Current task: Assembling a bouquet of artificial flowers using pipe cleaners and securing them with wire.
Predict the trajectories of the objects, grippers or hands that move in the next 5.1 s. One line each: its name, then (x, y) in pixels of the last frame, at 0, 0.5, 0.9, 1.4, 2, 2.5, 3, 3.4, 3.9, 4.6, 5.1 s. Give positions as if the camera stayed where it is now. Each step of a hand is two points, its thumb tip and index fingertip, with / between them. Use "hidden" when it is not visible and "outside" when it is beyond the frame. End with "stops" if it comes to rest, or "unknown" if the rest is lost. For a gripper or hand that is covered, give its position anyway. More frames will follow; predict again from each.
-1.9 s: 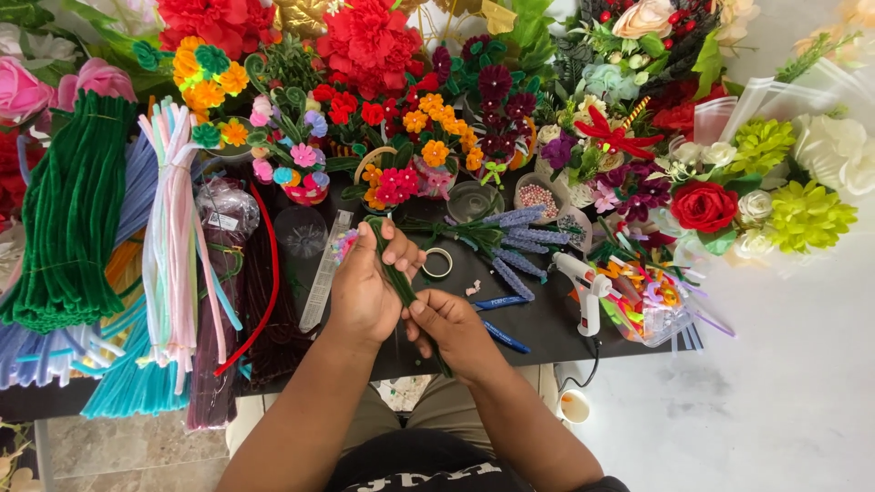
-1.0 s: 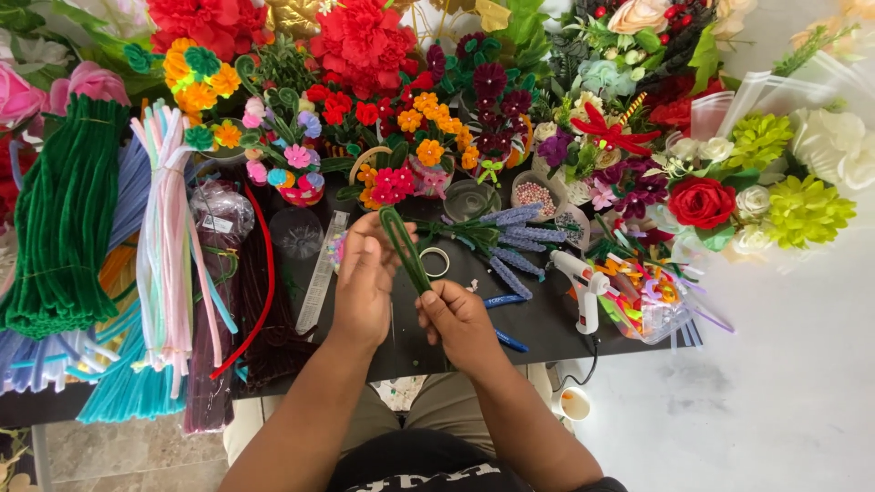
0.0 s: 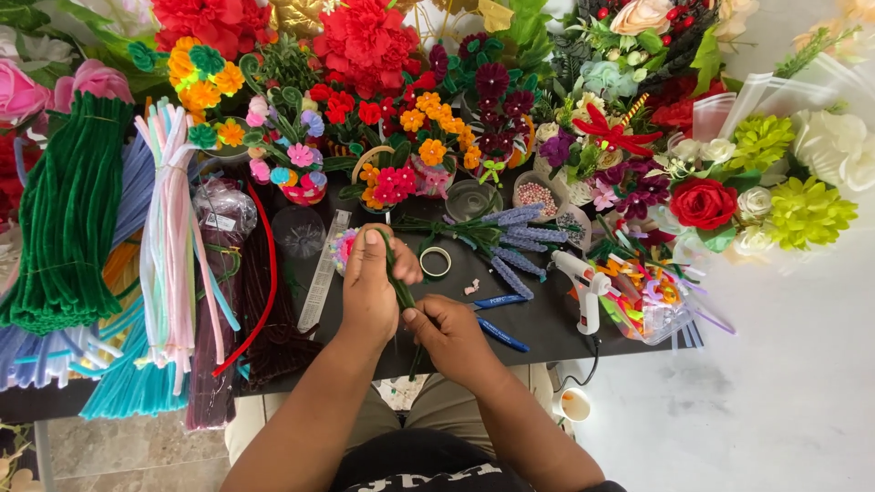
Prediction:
folded green pipe cleaner bunch: (398, 280) (394, 258) (348, 255) (351, 254) (374, 260) (370, 263) (374, 268) (376, 271) (407, 268) (422, 267) (428, 285)
blue-handled cutting pliers: (495, 314) (495, 314) (481, 318) (465, 307) (433, 281) (430, 277) (437, 285) (437, 285) (463, 285) (460, 288) (458, 291)
left hand: (370, 233)/(393, 250) (412, 253)/(404, 228) (383, 256)/(391, 256) (381, 243)/(388, 238) (402, 252)/(409, 246) (401, 251)/(408, 247) (406, 257)/(414, 255) (411, 260)/(418, 260) (432, 286)/(426, 297) (414, 255)/(414, 253) (417, 260)/(412, 259)
right hand: (408, 304)/(408, 332) (420, 293)/(411, 309) (474, 329)/(472, 286) (477, 320)/(452, 296) (437, 293)/(426, 273) (431, 288)/(420, 272) (433, 295)/(426, 286) (437, 295)/(426, 294) (456, 289)/(467, 264) (436, 248)/(427, 243) (456, 271)/(459, 262)

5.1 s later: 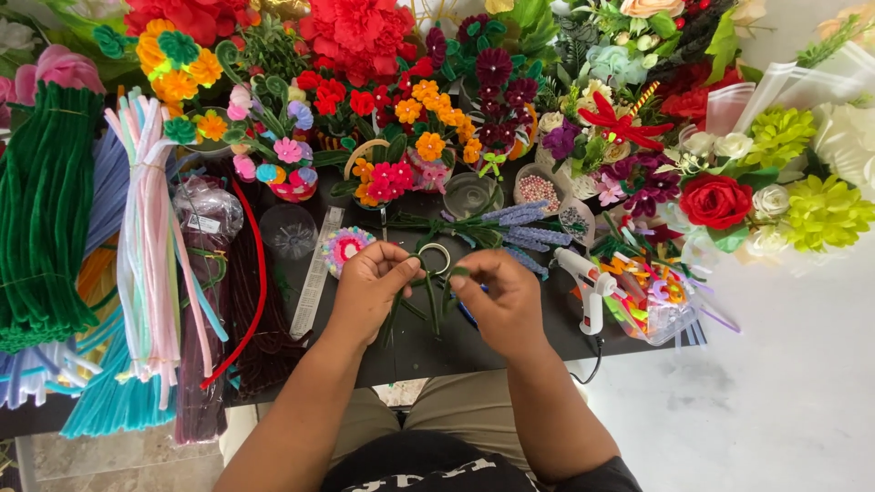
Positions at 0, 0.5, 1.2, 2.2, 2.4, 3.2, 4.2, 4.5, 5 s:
folded green pipe cleaner bunch: (428, 290) (425, 295) (424, 292) (430, 290) (430, 293) (435, 303) (434, 292) (446, 303) (442, 268)
left hand: (416, 262)/(411, 261) (418, 275)/(421, 276) (435, 297)/(432, 299) (426, 287)/(435, 304) (430, 288)/(435, 308) (434, 291)/(439, 311) (425, 297)/(433, 314) (439, 309)/(445, 328) (440, 294)/(440, 289)
right hand: (458, 276)/(461, 267) (427, 293)/(427, 300) (446, 283)/(437, 278) (455, 291)/(455, 276) (450, 299)/(437, 297) (472, 281)/(441, 265) (476, 267)/(469, 257) (452, 310)/(436, 306) (447, 281)/(451, 278)

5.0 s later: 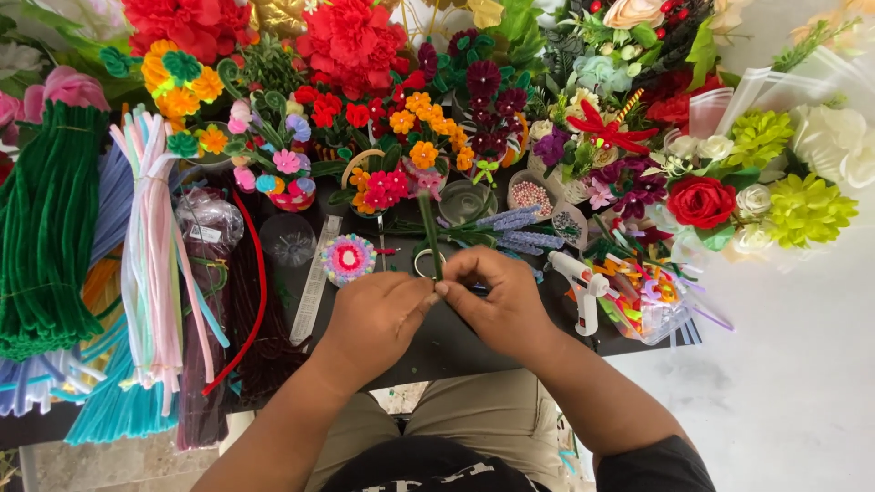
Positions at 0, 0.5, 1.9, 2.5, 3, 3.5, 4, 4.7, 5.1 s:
folded green pipe cleaner bunch: (436, 271) (425, 280) (416, 271) (420, 272) (403, 288) (407, 286) (436, 327) (436, 314) (440, 308)
left hand: (435, 295)/(435, 291) (431, 283)/(416, 271) (407, 265)/(417, 273) (398, 264)/(433, 266) (382, 247)/(398, 266) (405, 273)/(424, 294) (443, 311)/(455, 347) (442, 309)/(460, 345) (431, 301)/(442, 311)
right hand: (442, 283)/(445, 279) (443, 272)/(428, 280) (423, 284)/(421, 287) (427, 281)/(412, 302) (411, 306)/(401, 328) (411, 317)/(407, 343) (452, 315)/(435, 302) (447, 308)/(441, 308) (454, 287)/(459, 299)

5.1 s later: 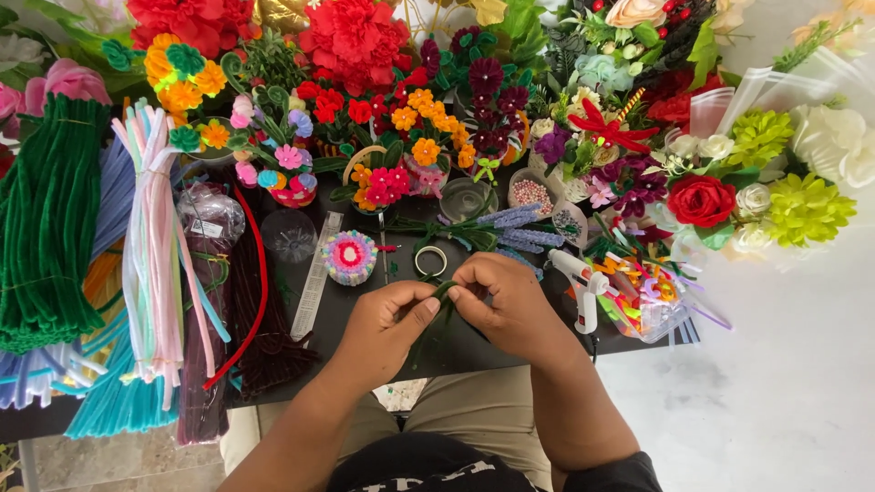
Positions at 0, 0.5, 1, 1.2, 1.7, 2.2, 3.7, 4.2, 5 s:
folded green pipe cleaner bunch: (440, 303) (438, 308) (443, 309) (440, 314) (424, 288) (409, 283) (439, 299) (452, 294) (450, 305)
left hand: (432, 297)/(442, 307) (435, 305)/(442, 310) (431, 302)/(436, 306) (440, 302)/(442, 304) (424, 275)/(429, 274) (398, 263)/(399, 265) (449, 305)/(462, 304) (439, 295)/(448, 318) (435, 304)/(441, 332)
right hand: (454, 283)/(459, 295) (442, 295)/(445, 303) (446, 303)/(446, 286) (444, 308)/(448, 281) (442, 293)/(435, 296) (418, 305)/(420, 321) (459, 285)/(453, 279) (479, 272)/(479, 264) (475, 288)/(457, 278)

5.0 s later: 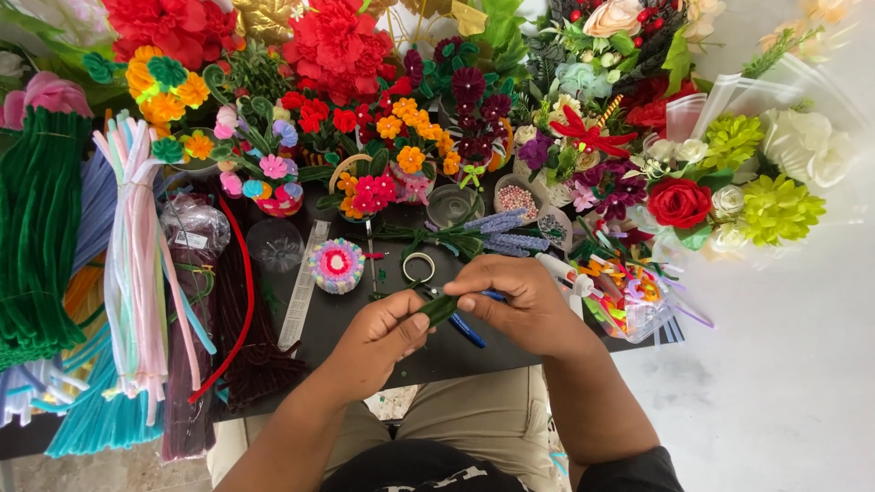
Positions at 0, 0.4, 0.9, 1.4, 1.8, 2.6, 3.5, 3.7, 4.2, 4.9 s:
folded green pipe cleaner bunch: (437, 309) (438, 320) (435, 300) (432, 291) (438, 301) (430, 288) (401, 284) (402, 286) (405, 284) (399, 280)
left hand: (423, 309)/(430, 336) (426, 326)/(433, 346) (427, 309)/(436, 297) (420, 298)/(429, 306) (435, 311)/(439, 319) (429, 296)/(440, 310) (382, 262)/(395, 265) (380, 264)/(392, 268) (415, 280)/(419, 275) (420, 288)/(422, 281)
right hand: (462, 292)/(444, 282) (462, 300)/(449, 302) (444, 294)/(454, 310) (426, 292)/(435, 311) (450, 281)/(456, 295) (440, 263)/(432, 266) (426, 295)/(420, 302) (429, 298)/(424, 315) (419, 307)/(430, 279) (433, 298)/(430, 296)

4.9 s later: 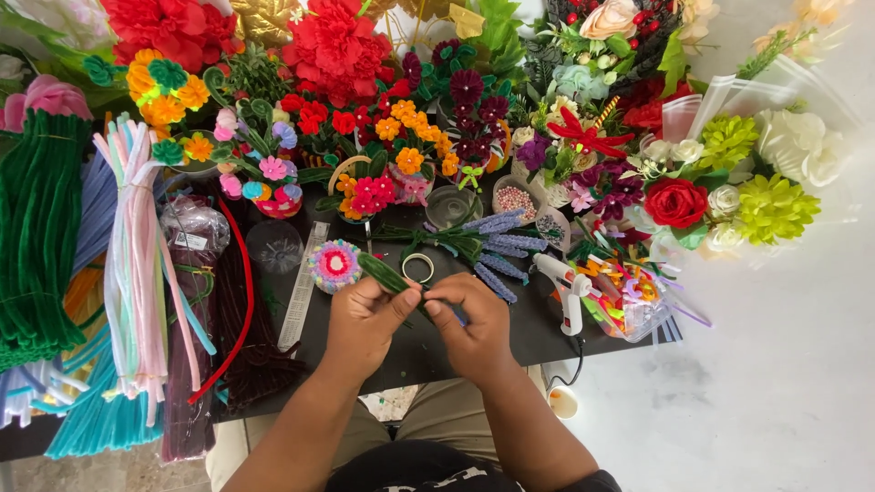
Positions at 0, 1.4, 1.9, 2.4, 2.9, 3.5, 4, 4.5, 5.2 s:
folded green pipe cleaner bunch: (396, 282) (374, 279) (374, 274) (363, 303) (390, 299) (393, 287) (378, 293) (377, 272) (429, 311)
left hand: (417, 290)/(419, 283) (396, 275)/(393, 271) (397, 274)/(395, 267) (386, 308)/(379, 299) (412, 304)/(416, 311) (416, 299)/(418, 292) (407, 285)/(405, 283) (390, 288)/(401, 297) (421, 317)/(402, 353)
right hand: (430, 299)/(426, 298) (401, 316)/(406, 305) (406, 282)/(404, 280) (388, 307)/(389, 317) (413, 310)/(413, 312) (427, 294)/(423, 290) (417, 309)/(409, 299) (393, 331)/(389, 324) (439, 277)/(434, 274)

